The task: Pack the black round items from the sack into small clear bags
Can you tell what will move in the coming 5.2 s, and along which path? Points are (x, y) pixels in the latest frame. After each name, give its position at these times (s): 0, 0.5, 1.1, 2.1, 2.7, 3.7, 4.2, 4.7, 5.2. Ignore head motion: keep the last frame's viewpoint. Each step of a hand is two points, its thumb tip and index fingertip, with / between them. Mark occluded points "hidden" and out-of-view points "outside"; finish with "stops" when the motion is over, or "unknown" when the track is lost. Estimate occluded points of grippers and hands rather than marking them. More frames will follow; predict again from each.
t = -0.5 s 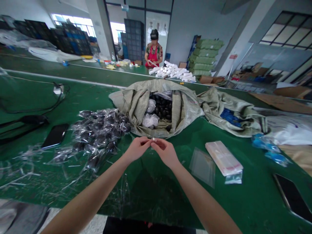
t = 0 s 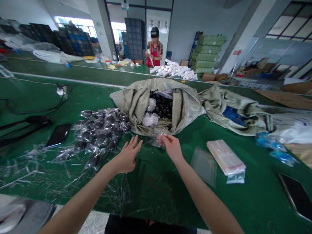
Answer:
small clear plastic bag: (158, 137) (159, 137) (163, 137) (164, 134) (159, 135) (163, 128) (164, 125) (164, 127) (163, 128)
left hand: (131, 159)/(142, 140) (150, 144)/(151, 144) (131, 144)/(131, 146) (134, 143)/(135, 134) (156, 138)/(154, 135) (159, 124)/(157, 128) (160, 124)/(158, 128) (160, 124)/(158, 128) (157, 123)/(157, 126)
right hand: (161, 136)/(158, 137) (163, 134)/(161, 135) (168, 131)/(164, 133) (168, 128)/(163, 130) (162, 131)/(158, 133) (167, 129)/(166, 134) (171, 126)/(171, 130) stops

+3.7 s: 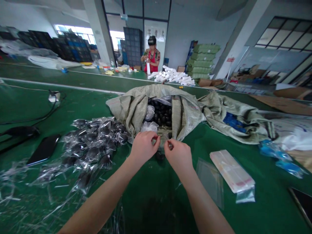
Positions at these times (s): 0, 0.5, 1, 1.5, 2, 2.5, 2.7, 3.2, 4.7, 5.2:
black round item: (159, 156) (159, 156) (159, 156) (159, 156) (159, 156) (159, 156) (159, 154) (152, 140) (161, 139) (158, 145)
small clear plastic bag: (163, 141) (164, 138) (165, 140) (164, 141) (162, 138) (151, 128) (149, 127) (149, 127) (155, 138) (149, 137)
left hand: (159, 138)/(157, 141) (160, 137)/(158, 142) (160, 138)/(158, 142) (157, 137)/(157, 140) (156, 137)/(161, 137) (146, 131)/(152, 127) (145, 129)/(149, 127) (148, 133)/(151, 130) (155, 138)/(159, 136) (154, 133)/(156, 130)
right hand: (167, 143)/(167, 148) (172, 139)/(172, 144) (171, 139)/(172, 143) (171, 140)/(172, 144) (168, 140)/(170, 144) (160, 150)/(163, 148) (158, 158)/(159, 152) (156, 144)/(155, 136) (159, 143)/(158, 133) (158, 149)/(153, 139)

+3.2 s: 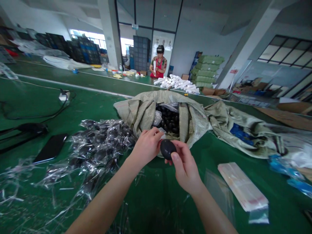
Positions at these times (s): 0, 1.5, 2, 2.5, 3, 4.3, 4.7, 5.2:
black round item: (168, 149) (173, 147) (172, 154) (171, 154) (170, 155) (176, 147) (175, 147) (171, 153)
small clear plastic bag: (161, 134) (167, 145) (162, 144) (164, 149) (166, 148) (172, 151) stops
left hand: (160, 140)/(164, 137) (167, 145)/(171, 143) (168, 140)/(170, 138) (170, 141)/(169, 146) (170, 142)/(170, 145) (169, 147)/(166, 154) stops
right hand: (173, 153)/(170, 145) (171, 151)/(170, 141) (171, 158)/(167, 147) (169, 158)/(166, 146) (171, 163)/(169, 147) (175, 151)/(176, 142) (173, 152)/(174, 142) (180, 147)/(179, 144)

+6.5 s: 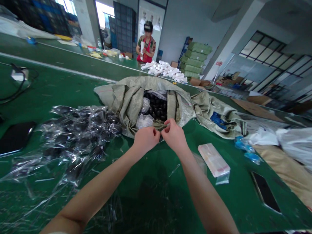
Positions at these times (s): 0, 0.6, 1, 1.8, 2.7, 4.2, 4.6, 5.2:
black round item: (158, 139) (157, 142) (152, 145) (166, 142) (174, 138) (164, 145) (168, 148) (168, 149)
small clear plastic bag: (160, 135) (160, 138) (153, 145) (165, 139) (174, 134) (164, 143) (169, 147) (169, 147)
left hand: (156, 131)/(154, 136) (159, 134)/(159, 136) (154, 135)/(153, 138) (157, 132)/(157, 134) (167, 138)/(168, 135) (161, 136)/(161, 138) (171, 140)/(172, 139) (174, 139)/(172, 139)
right hand: (166, 130)/(165, 125) (166, 134)/(165, 129) (163, 150)/(163, 146) (173, 139)/(172, 141) (184, 129)/(185, 131) (174, 137)/(172, 137) (173, 139)/(172, 137) (176, 140)/(172, 138)

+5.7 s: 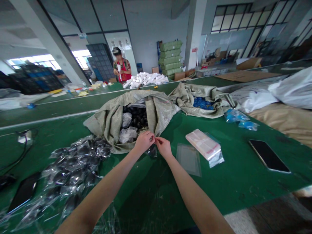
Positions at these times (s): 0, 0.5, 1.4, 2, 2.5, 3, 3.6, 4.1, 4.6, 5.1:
left hand: (153, 138)/(154, 139) (152, 137)/(154, 138) (154, 139)/(157, 137) (148, 134)/(149, 134) (154, 139)/(156, 139) (132, 128)/(131, 131) (138, 149)/(141, 148) (146, 150)/(147, 150) (144, 149)/(145, 150) (143, 149)/(143, 147)
right hand: (156, 140)/(153, 139) (156, 140)/(154, 140) (156, 140)/(154, 140) (157, 140)/(155, 140) (157, 140)/(155, 141) (160, 138)/(159, 139) (157, 138)/(158, 139) (156, 139)/(156, 140) (156, 148)/(156, 146) (156, 148)/(156, 147)

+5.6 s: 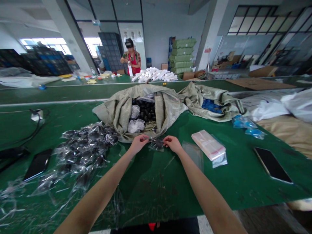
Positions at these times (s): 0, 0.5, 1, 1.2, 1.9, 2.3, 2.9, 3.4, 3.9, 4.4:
left hand: (149, 140)/(149, 139) (152, 140)/(152, 140) (149, 134)/(150, 142) (152, 138)/(151, 141) (154, 143)/(153, 146) (155, 144)/(155, 147) (156, 145)/(154, 150) (157, 147)/(153, 152) stops

